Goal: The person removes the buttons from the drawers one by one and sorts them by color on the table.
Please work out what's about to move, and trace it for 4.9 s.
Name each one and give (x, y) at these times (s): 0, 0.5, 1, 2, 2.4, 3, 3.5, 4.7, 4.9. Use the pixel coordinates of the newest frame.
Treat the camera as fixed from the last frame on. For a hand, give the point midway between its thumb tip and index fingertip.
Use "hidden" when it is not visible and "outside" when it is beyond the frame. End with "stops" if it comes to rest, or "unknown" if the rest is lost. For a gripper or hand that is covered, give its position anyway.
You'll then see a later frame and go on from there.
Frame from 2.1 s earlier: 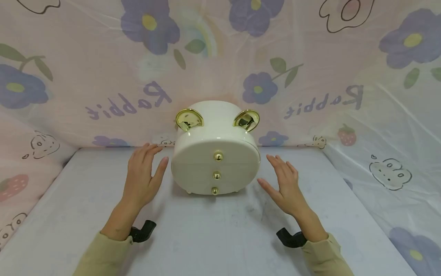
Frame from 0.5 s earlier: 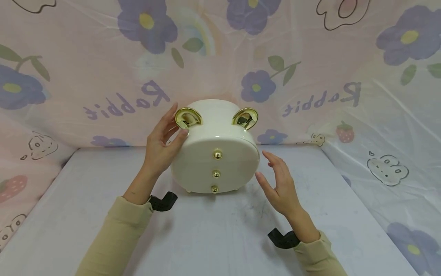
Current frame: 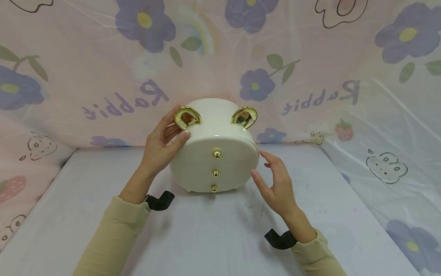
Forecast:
cream top drawer with gold knob: (215, 151) (215, 151) (215, 151) (215, 151) (215, 151) (215, 153) (215, 162) (217, 177) (217, 177)
right hand: (259, 162) (253, 163) (229, 163) (217, 156) (216, 155) (216, 159) (218, 172) (221, 193) (222, 194)

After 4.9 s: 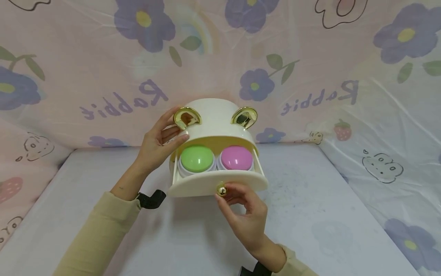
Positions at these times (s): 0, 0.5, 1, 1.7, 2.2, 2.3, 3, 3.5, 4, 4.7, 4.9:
right hand: (222, 194) (224, 196) (236, 196) (261, 175) (259, 154) (258, 153) (247, 157) (244, 159) (246, 161) (241, 161) (242, 159)

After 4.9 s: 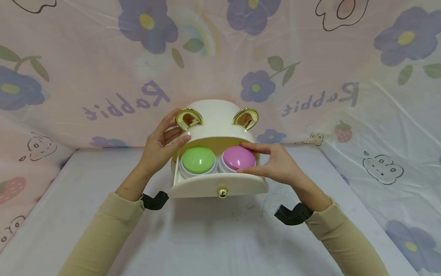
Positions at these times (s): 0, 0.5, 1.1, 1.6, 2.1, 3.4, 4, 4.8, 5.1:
pink button with white base: (238, 159) (240, 158) (245, 155) (255, 151) (271, 148) (280, 152) (277, 160) (276, 166) (275, 169)
right hand: (243, 160) (246, 159) (250, 154) (262, 148) (277, 147) (285, 150) (283, 159) (281, 165) (279, 168)

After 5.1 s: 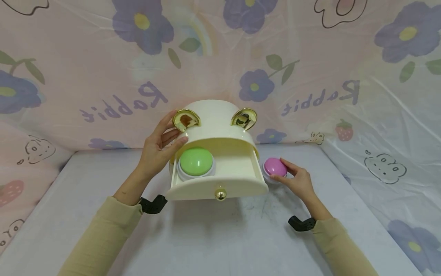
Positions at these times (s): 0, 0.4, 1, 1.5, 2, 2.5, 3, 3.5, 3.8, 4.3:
pink button with white base: (274, 169) (274, 170) (272, 171) (272, 171) (268, 176) stops
right hand: (279, 168) (278, 168) (276, 168) (276, 169) (279, 165) (278, 160) (277, 155) (270, 152) (261, 155) (245, 159)

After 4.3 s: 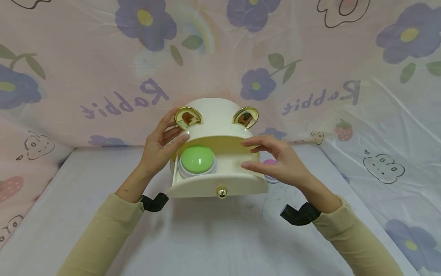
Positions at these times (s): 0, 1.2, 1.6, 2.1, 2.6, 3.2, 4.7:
green button with white base: (198, 161) (198, 161) (198, 161) (198, 161) (198, 161) (205, 162) (231, 154)
right hand: (247, 157) (217, 158) (210, 159) (201, 159) (200, 160) (208, 162) (236, 153)

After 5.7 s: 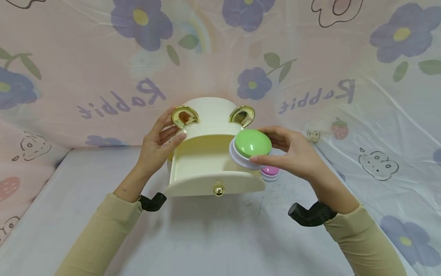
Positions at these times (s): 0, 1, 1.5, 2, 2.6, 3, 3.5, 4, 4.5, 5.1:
green button with white base: (251, 149) (266, 152) (272, 155) (279, 157) (286, 161) (291, 164) (295, 166) (295, 166) (294, 168) (294, 171)
right hand: (257, 146) (272, 149) (278, 152) (283, 154) (292, 159) (297, 163) (300, 164) (302, 164) (301, 167) (301, 170)

